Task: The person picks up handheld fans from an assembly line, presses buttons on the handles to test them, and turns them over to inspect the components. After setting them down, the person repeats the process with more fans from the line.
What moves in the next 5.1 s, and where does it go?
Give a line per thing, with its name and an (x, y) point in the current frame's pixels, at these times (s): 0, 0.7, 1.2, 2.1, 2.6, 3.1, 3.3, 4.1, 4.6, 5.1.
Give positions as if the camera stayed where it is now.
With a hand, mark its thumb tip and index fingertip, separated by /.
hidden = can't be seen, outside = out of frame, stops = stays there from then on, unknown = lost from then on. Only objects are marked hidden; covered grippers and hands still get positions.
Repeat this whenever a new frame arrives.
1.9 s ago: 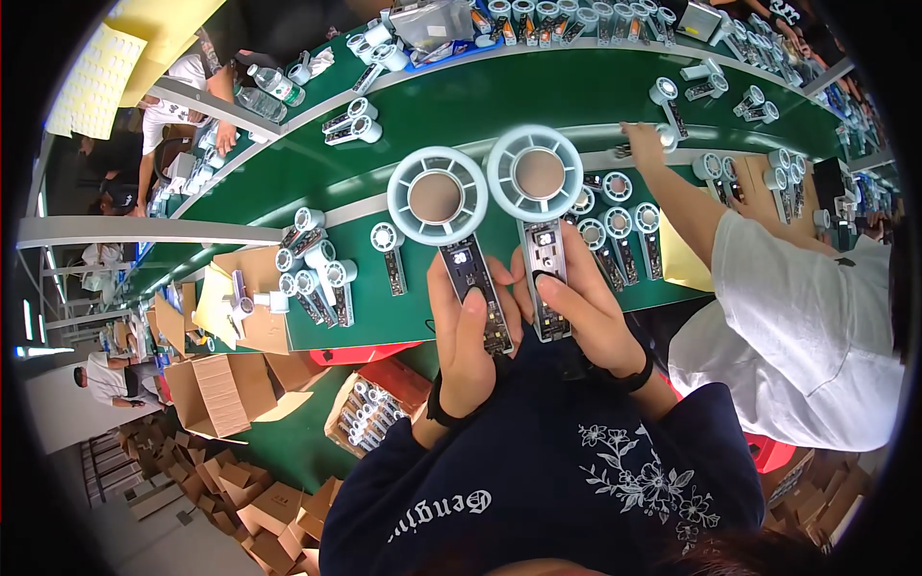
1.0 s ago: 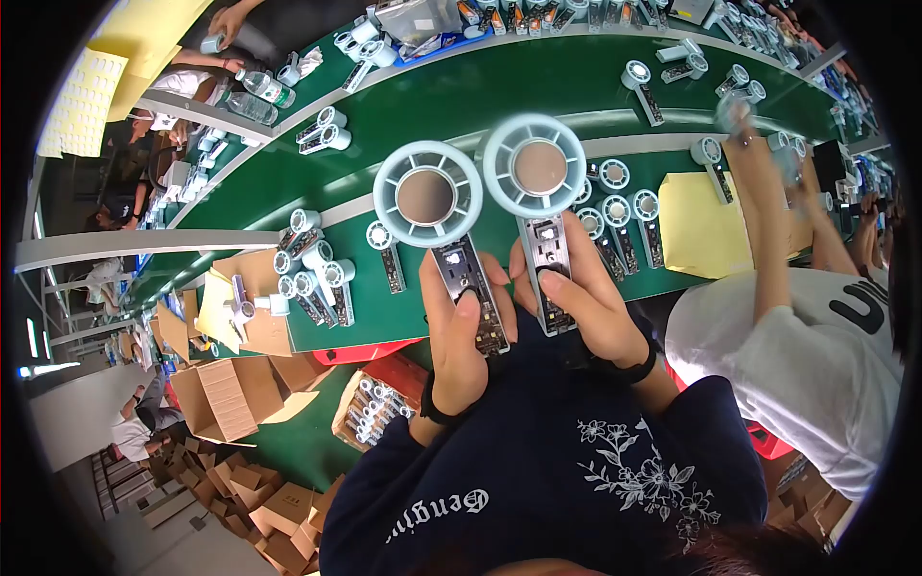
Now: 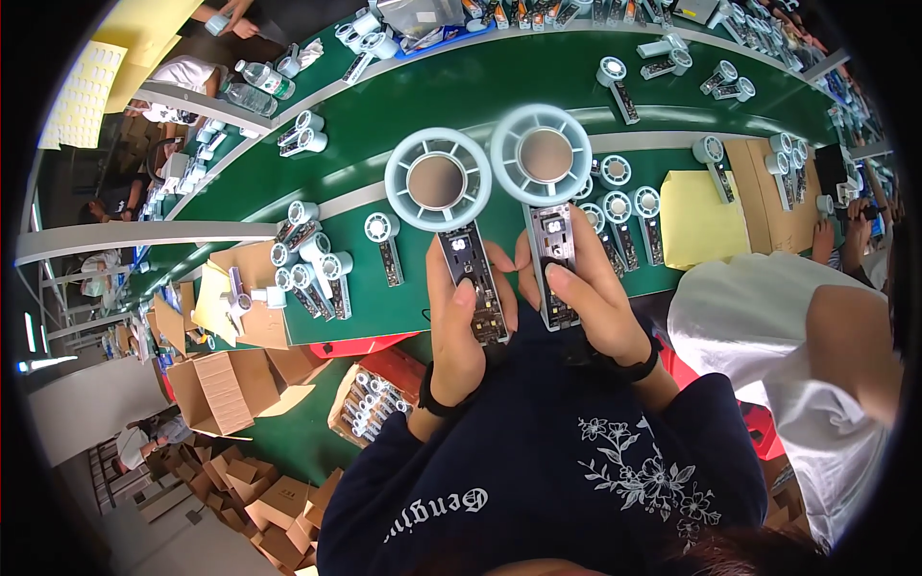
light blue handheld fan: (449, 216) (463, 226) (462, 234) (457, 231) (461, 221) (488, 190) (508, 195) (516, 207) stops
light blue handheld fan: (546, 194) (557, 196) (554, 203) (549, 203) (550, 197) (684, 180) (681, 219) (672, 211) stops
light blue handheld fan: (617, 84) (617, 84) (617, 84) (617, 84) (617, 84) (617, 84) (617, 84) (491, 47) (466, 68) (449, 94)
light blue handheld fan: (660, 46) (660, 46) (660, 46) (660, 46) (660, 46) (660, 46) (660, 46) (660, 46) (523, 24) (535, 49)
left hand: (465, 280)/(467, 223) (469, 282)/(477, 231) (476, 273)/(479, 240) (471, 268)/(478, 242) (475, 260)/(482, 237) (500, 212)/(495, 210) (521, 220)/(509, 217) (494, 140)/(480, 144) (487, 143)/(462, 145) (468, 147)/(444, 148)
right hand: (554, 270)/(532, 202) (563, 266)/(540, 203) (563, 250)/(538, 208) (557, 248)/(541, 206) (558, 241)/(542, 200) (665, 204)/(668, 202) (670, 228)/(671, 232) (555, 44)/(542, 41) (522, 72)/(518, 61) (550, 108)/(547, 95)

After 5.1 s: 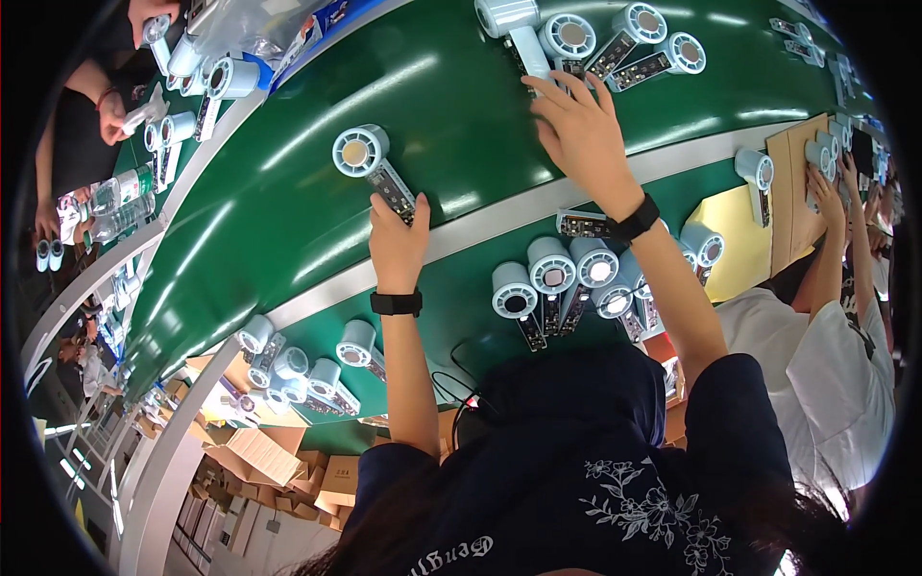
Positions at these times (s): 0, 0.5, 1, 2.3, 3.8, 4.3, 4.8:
light blue handheld fan: (372, 167) (348, 177) (331, 196) (283, 222) (389, 394) (444, 484) (444, 484)
light blue handheld fan: (520, 32) (491, 41) (462, 53) (379, 132) (412, 327) (464, 392) (494, 489)
light blue handheld fan: (568, 46) (542, 61) (515, 63) (423, 144) (511, 463) (528, 390) (591, 485)
left hand: (423, 197)/(388, 199) (391, 205)/(363, 200) (475, 97)/(458, 92) (316, 228)/(296, 223) (429, 344)/(407, 347) (456, 415)/(456, 416) (484, 502)/(503, 458)
right hand: (547, 121)/(540, 101) (536, 123)/(568, 106) (509, 130)/(533, 122) (410, 193)/(444, 179) (526, 423)/(519, 405) (513, 374)/(513, 342) (555, 467)/(536, 427)

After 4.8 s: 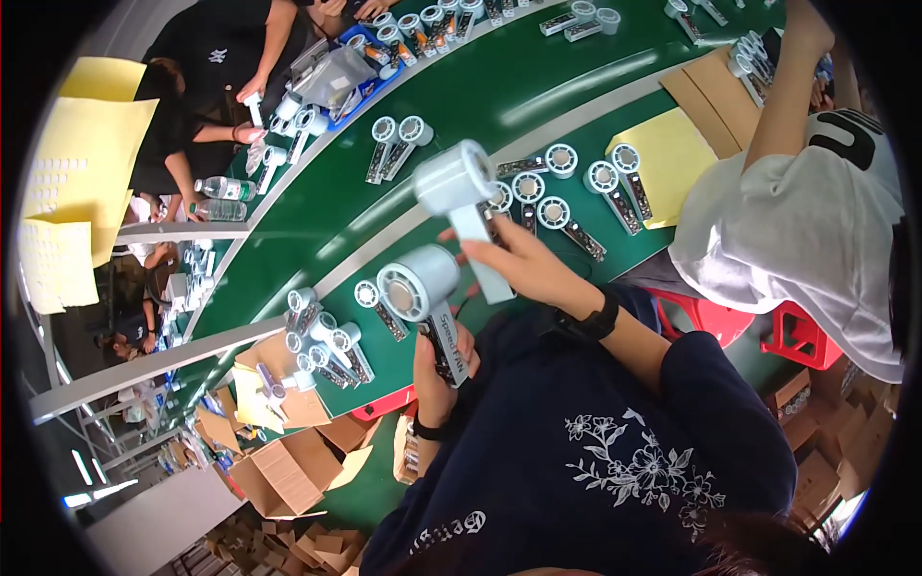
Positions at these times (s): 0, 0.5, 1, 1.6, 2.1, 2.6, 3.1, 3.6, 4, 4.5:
light blue handheld fan: (428, 300) (364, 292) (367, 278) (384, 276) (390, 274) (400, 268) (401, 275) (404, 279) (406, 285) (410, 287)
light blue handheld fan: (464, 204) (437, 233) (439, 226) (444, 227) (445, 225) (451, 217) (455, 220) (456, 221) (458, 226) (472, 229)
left hand: (426, 336)/(451, 306) (387, 326)/(388, 282) (394, 318)/(393, 271) (410, 314)/(408, 270) (419, 308)/(415, 266) (429, 302)/(425, 267) (432, 308)/(423, 265) (432, 313)/(424, 267) (426, 310)/(426, 271) (429, 315)/(432, 276)
right hand: (465, 249)/(452, 229) (476, 259)/(451, 241) (478, 266)/(451, 238) (481, 275)/(457, 234) (483, 271)/(460, 232) (484, 261)/(464, 228) (489, 266)/(466, 226) (488, 271)/(465, 229) (485, 265)/(469, 229) (492, 274)/(480, 232)

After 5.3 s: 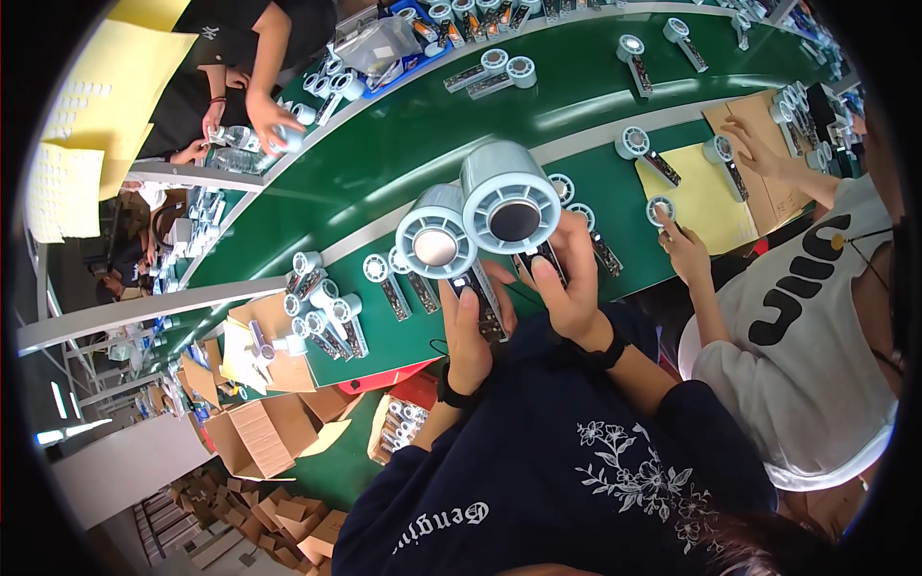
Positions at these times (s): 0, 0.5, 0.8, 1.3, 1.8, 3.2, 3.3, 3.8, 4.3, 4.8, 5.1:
light blue handheld fan: (412, 275) (412, 275) (412, 275) (412, 275) (410, 268) (427, 255) (426, 255) (420, 264) (415, 273) (418, 269) (411, 272)
light blue handheld fan: (447, 253) (520, 182) (584, 180) (611, 201) stops
light blue handheld fan: (517, 216) (574, 160) (617, 163) (618, 172) stops
light blue handheld fan: (634, 60) (634, 60) (634, 60) (634, 60) (571, 43) (306, 328) (306, 328) (313, 337) (319, 342) (321, 332) (295, 341)
left hand: (464, 289)/(483, 263) (526, 201)/(539, 199) (585, 195)/(591, 204) (620, 225)/(627, 227) (429, 274)/(409, 269) (438, 289)/(445, 257) (438, 290)/(445, 257) (430, 303)/(444, 256) (426, 316)/(438, 258) (426, 313)/(438, 256) (417, 315)/(434, 257)
right hand: (535, 260)/(539, 211) (584, 192)/(583, 169) (616, 180)/(616, 182) (642, 191)/(649, 200) (583, 96)/(595, 94) (542, 243)/(519, 257) (541, 245)/(520, 257) (529, 273)/(504, 246) (529, 279)/(507, 245) (529, 272)/(504, 241) (525, 277)/(500, 240)

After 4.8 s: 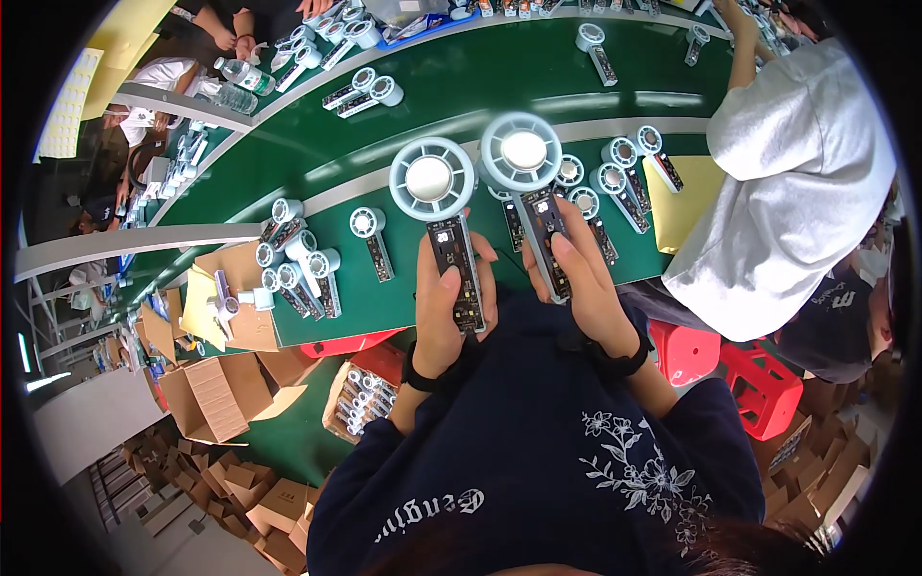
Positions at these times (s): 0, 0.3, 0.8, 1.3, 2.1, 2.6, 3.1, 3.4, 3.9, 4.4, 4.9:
light blue handheld fan: (441, 215) (432, 216) (446, 218) (448, 218) (455, 220) (454, 226) (446, 230) (444, 232) (446, 232) (467, 212) (519, 169)
light blue handheld fan: (530, 189) (528, 188) (538, 187) (545, 190) (551, 192) (552, 197) (550, 198) (549, 194) (562, 187) (595, 170) (651, 135)
left hand: (447, 264)/(458, 206) (436, 265)/(454, 207) (454, 265)/(467, 210) (455, 263)/(467, 212) (463, 265)/(473, 214) (458, 258)/(474, 220) (458, 255)/(470, 218) (459, 255)/(464, 219) (461, 256)/(469, 217) (481, 235)/(486, 204) (526, 190)/(533, 179)
right hand: (559, 236)/(532, 202) (557, 240)/(530, 200) (562, 240)/(537, 199) (564, 245)/(542, 198) (565, 243)/(547, 198) (561, 238)/(548, 199) (549, 246)/(550, 195) (550, 243)/(547, 195) (558, 236)/(553, 191) (571, 226)/(568, 184) (607, 206)/(606, 173)

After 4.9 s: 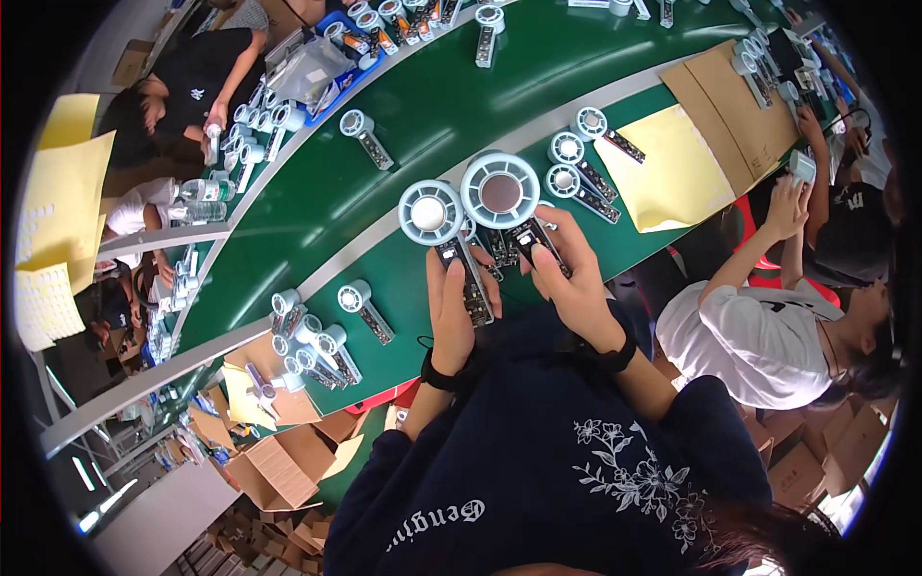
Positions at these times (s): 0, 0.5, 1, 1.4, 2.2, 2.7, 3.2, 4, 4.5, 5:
light blue handheld fan: (442, 239) (470, 181) (462, 181) (509, 118) (534, 144) stops
light blue handheld fan: (513, 207) (554, 178) (545, 168) (633, 171) (637, 202) stops
light blue handheld fan: (363, 135) (363, 135) (363, 135) (363, 135) (363, 135) (291, 174) (240, 149) (199, 467) (205, 530) (329, 478)
light blue handheld fan: (488, 32) (488, 32) (488, 32) (488, 32) (488, 32) (401, 65) (311, 88) (331, 350) (322, 428) (415, 378)
left hand: (453, 259)/(463, 239) (473, 206)/(483, 194) (472, 201)/(480, 188) (511, 144)/(501, 139) (399, 166)/(391, 163) (340, 207)/(330, 211) (349, 205)/(341, 189) (375, 332)/(374, 282) (375, 352)/(382, 309) (387, 353)/(387, 295)
right hand: (536, 247)/(530, 209) (568, 215)/(566, 183) (564, 200)/(560, 172) (631, 199)/(636, 197) (547, 95)/(540, 87) (416, 102)/(439, 93) (402, 148)/(409, 145) (487, 290)/(460, 244) (475, 341)/(445, 288) (485, 324)/(459, 275)

